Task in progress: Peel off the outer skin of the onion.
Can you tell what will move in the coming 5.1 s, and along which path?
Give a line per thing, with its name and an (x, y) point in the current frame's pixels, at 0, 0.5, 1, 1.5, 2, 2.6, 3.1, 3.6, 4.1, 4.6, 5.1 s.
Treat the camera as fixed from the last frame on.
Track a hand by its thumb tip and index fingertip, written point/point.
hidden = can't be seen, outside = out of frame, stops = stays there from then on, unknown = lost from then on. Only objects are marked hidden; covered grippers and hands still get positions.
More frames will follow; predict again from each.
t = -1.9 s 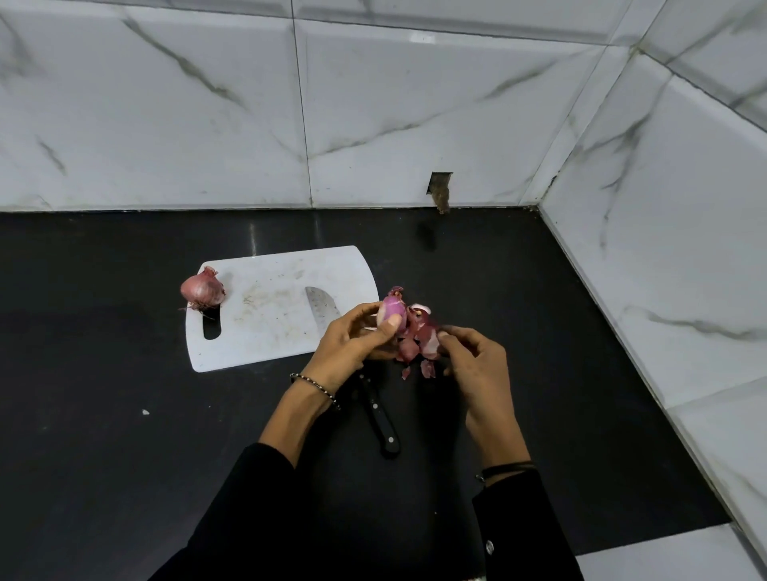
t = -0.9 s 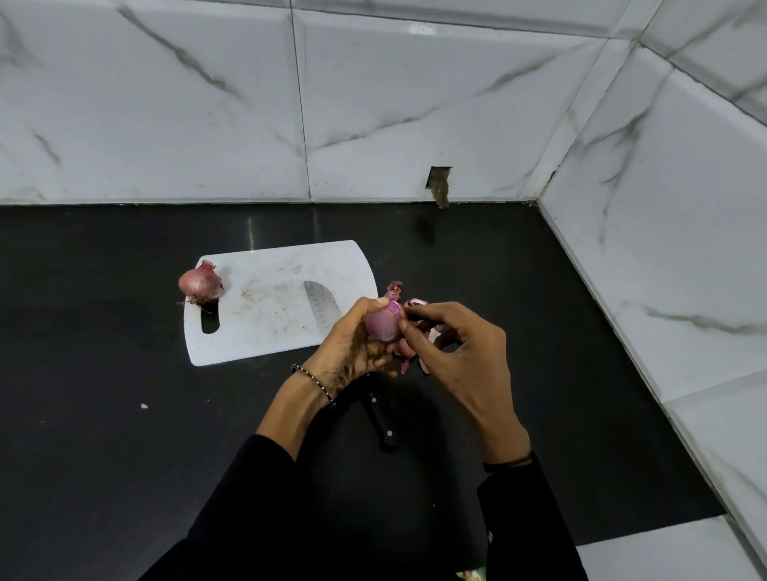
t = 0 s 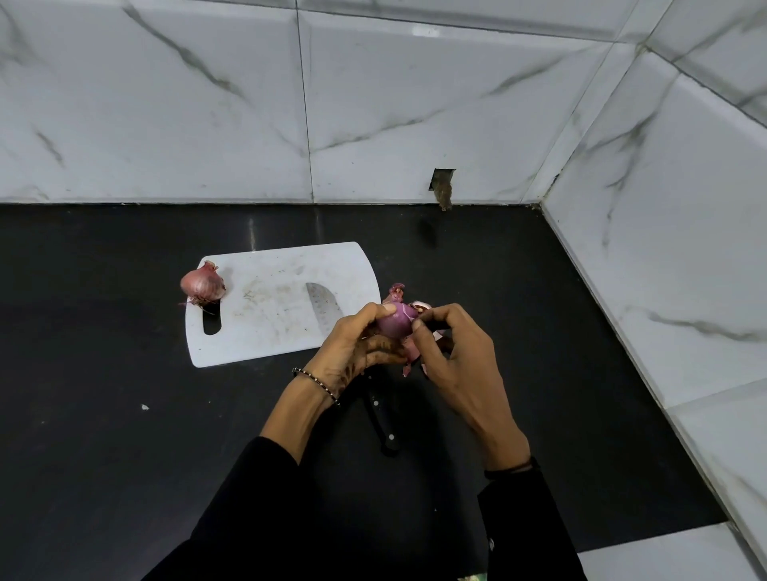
left hand: (393, 307)/(409, 317) (400, 311)/(409, 318) (396, 309)/(406, 313) (384, 306)/(400, 311) (380, 299)/(409, 304) (390, 293)/(412, 324) (399, 300)/(417, 336) (385, 299)/(413, 315) (401, 309)/(416, 319) stops
right hand: (415, 324)/(415, 321) (429, 317)/(416, 324) (431, 316)/(414, 326) (442, 319)/(430, 319) (435, 325)/(423, 311) (381, 345)/(394, 322) (385, 350)/(405, 338) (393, 340)/(398, 314) (387, 347)/(403, 329) (391, 343)/(405, 341) (404, 334)/(407, 320)

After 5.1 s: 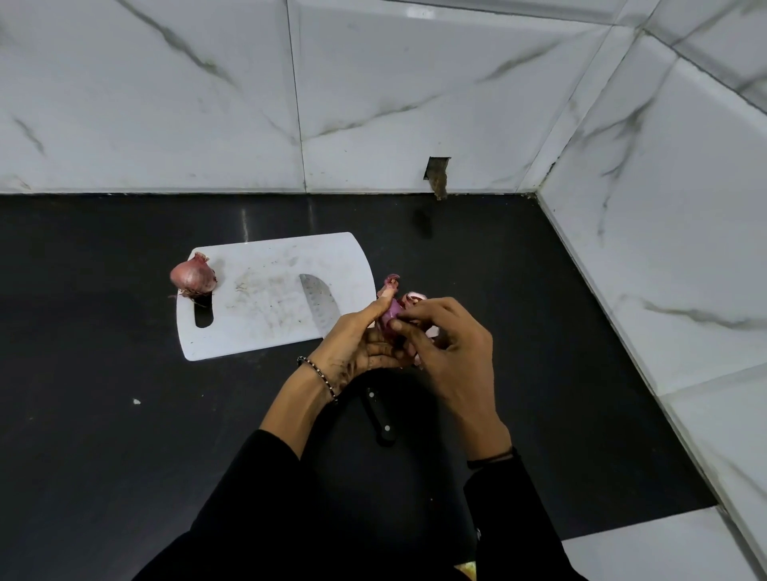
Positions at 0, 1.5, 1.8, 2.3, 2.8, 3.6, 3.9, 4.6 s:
purple onion: (392, 317) (384, 320) (390, 324) (397, 330) stops
left hand: (397, 289)/(413, 316) (385, 298)/(395, 309) (392, 304)/(403, 313) (391, 315)/(411, 316) (394, 312)/(409, 305) (401, 318)/(410, 307) (404, 310)/(411, 318) (401, 301)/(412, 320)
right hand: (399, 325)/(402, 311) (422, 308)/(414, 305) (431, 308)/(430, 306) (442, 312)/(440, 307) (434, 321)/(434, 316) (441, 318)/(437, 318) (437, 326)/(433, 323) (392, 353)/(407, 315)

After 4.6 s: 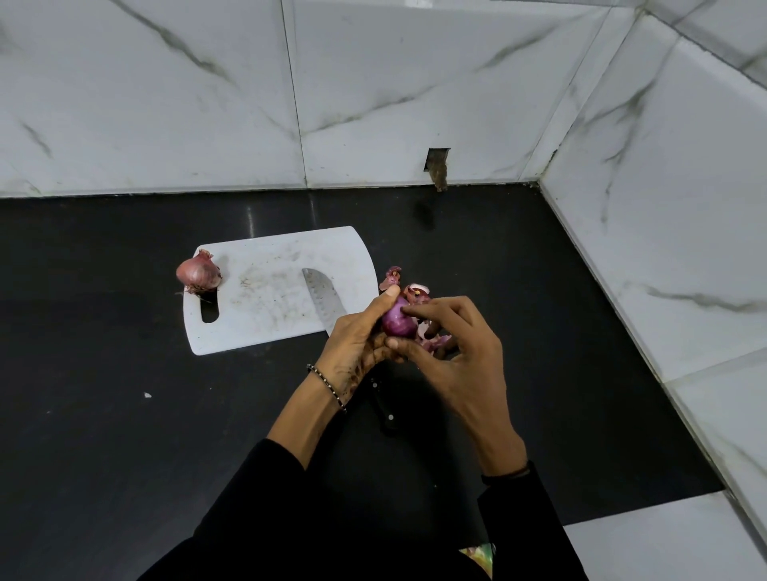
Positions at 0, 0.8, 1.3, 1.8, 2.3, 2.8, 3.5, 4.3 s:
left hand: (400, 291)/(412, 310) (411, 299)/(419, 329) (405, 299)/(407, 315) (389, 292)/(385, 312) (379, 291)/(400, 319) (401, 296)/(424, 316) (403, 293)/(424, 322) (405, 302)/(417, 329)
right hand: (393, 343)/(406, 305) (397, 347)/(416, 341) (410, 338)/(418, 330) (406, 344)/(414, 341) (434, 324)/(439, 317) (392, 347)/(409, 317) (392, 342)/(416, 313) (414, 338)/(418, 330)

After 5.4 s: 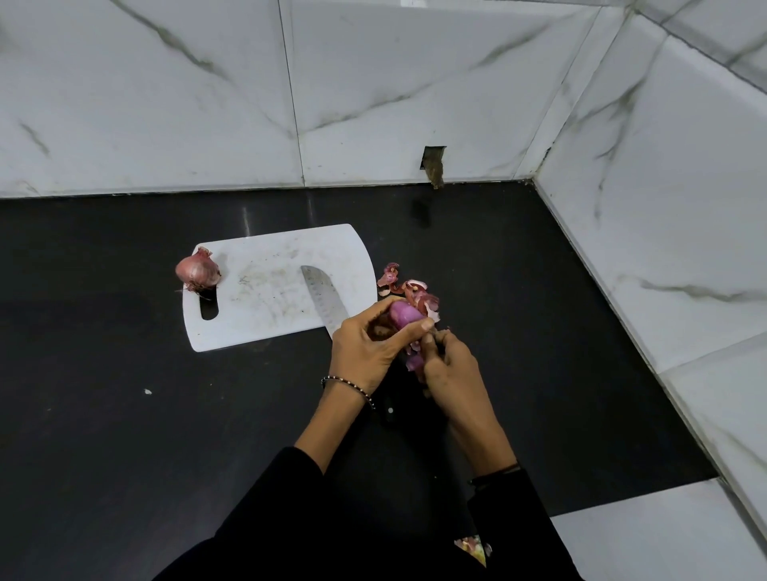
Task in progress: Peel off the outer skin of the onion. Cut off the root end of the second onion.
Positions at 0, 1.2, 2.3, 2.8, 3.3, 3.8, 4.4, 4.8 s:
purple onion: (406, 317) (394, 309) (367, 324) (387, 305) (334, 280) (262, 272) (225, 279) (196, 278)
reddish onion with papery skin: (198, 271) (198, 271) (198, 271) (198, 271) (198, 271) (198, 271) (198, 270) (158, 256)
left hand: (431, 321)/(413, 298) (386, 282)/(410, 304) (366, 295)/(395, 325) (347, 297)/(361, 301) (301, 286)/(303, 292) (219, 271)/(215, 270) (219, 279)/(178, 260) (187, 264)/(143, 251)
right hand: (423, 330)/(413, 341) (424, 304)/(425, 313) (356, 346)/(384, 294) (410, 295)/(383, 297) (357, 266)/(329, 276) (270, 255)/(273, 273) (223, 267)/(245, 277) (187, 287)/(216, 266)

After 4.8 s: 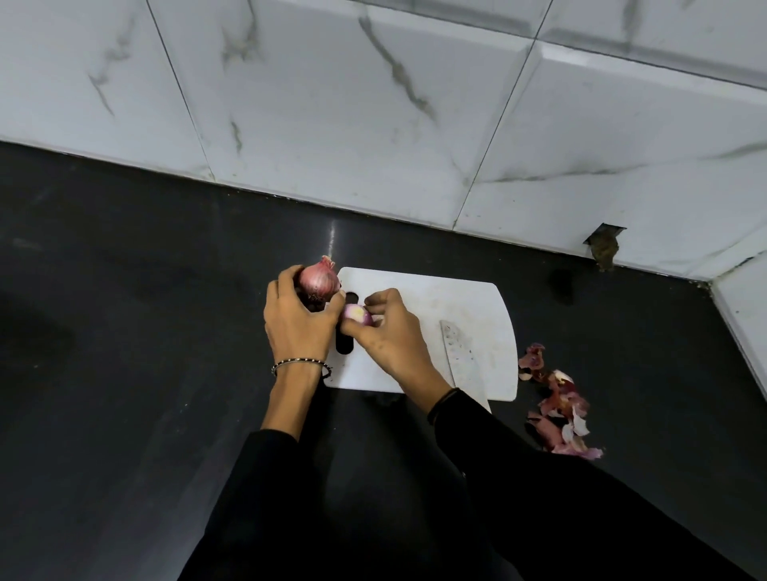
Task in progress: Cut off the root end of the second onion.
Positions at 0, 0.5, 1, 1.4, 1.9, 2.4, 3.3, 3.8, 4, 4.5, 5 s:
reddish onion with papery skin: (319, 279) (334, 282) (379, 291) (423, 323) (412, 327) (422, 336) (478, 352) (476, 347) stops
black-handled kitchen knife: (465, 371) (465, 371) (465, 371) (477, 395) (475, 388) (522, 390) (545, 392) (535, 375) (534, 369) stops
left hand: (342, 294)/(305, 269) (356, 300)/(323, 266) (402, 311)/(369, 273) (436, 347)/(413, 302) (423, 351)/(406, 306) (430, 360)/(415, 316) (483, 377)/(485, 335) (481, 367)/(477, 326) (481, 364)/(475, 332) stops
right hand: (340, 320)/(367, 302) (339, 338)/(363, 305) (431, 400)/(447, 385) (480, 458)/(505, 435) (488, 443)/(488, 428) (519, 447)/(529, 428) (533, 421)/(532, 425) (530, 405)/(525, 419) (525, 398)/(519, 406) (524, 391)/(519, 406) (524, 393)/(522, 413)

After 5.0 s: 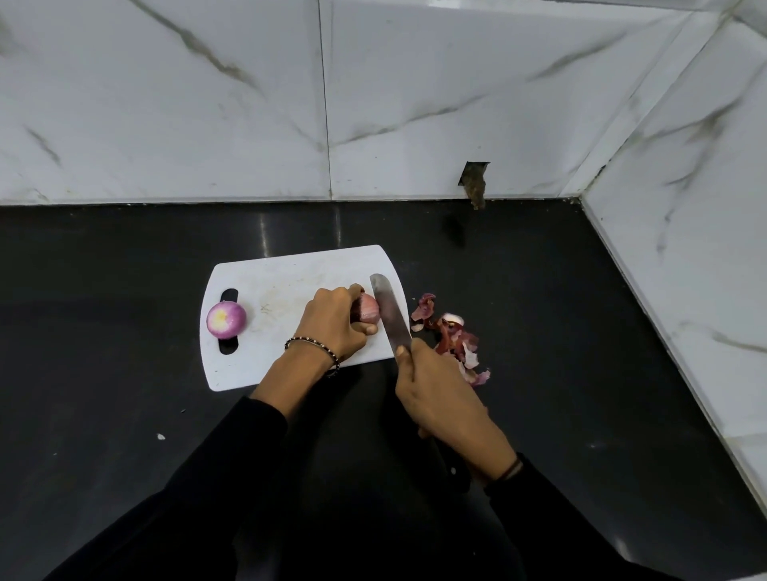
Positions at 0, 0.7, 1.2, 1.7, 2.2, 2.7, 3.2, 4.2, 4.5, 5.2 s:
reddish onion with papery skin: (366, 309) (373, 309) (373, 310) (369, 309) (363, 308) (347, 317) (357, 314) (370, 310) stops
black-handled kitchen knife: (393, 317) (383, 300) (384, 300) (382, 313) (387, 318) (391, 317) (390, 318) (385, 297) (388, 305) (383, 310)
left hand: (369, 323)/(361, 296) (375, 319)/(369, 297) (375, 318)/(369, 292) (373, 319)/(367, 295) (368, 328)/(363, 293) (352, 345)/(348, 301) (371, 338)/(361, 298) (370, 318)/(363, 311) (371, 314)/(367, 309) (370, 309)/(364, 296)
right hand: (398, 346)/(403, 365) (394, 339)/(395, 343) (390, 337)/(392, 343) (390, 361)/(393, 352) (391, 352)/(395, 355) (393, 343)/(390, 358) (391, 345)/(391, 364) (398, 342)/(397, 333) (399, 351)/(400, 341) (390, 355)/(389, 348)

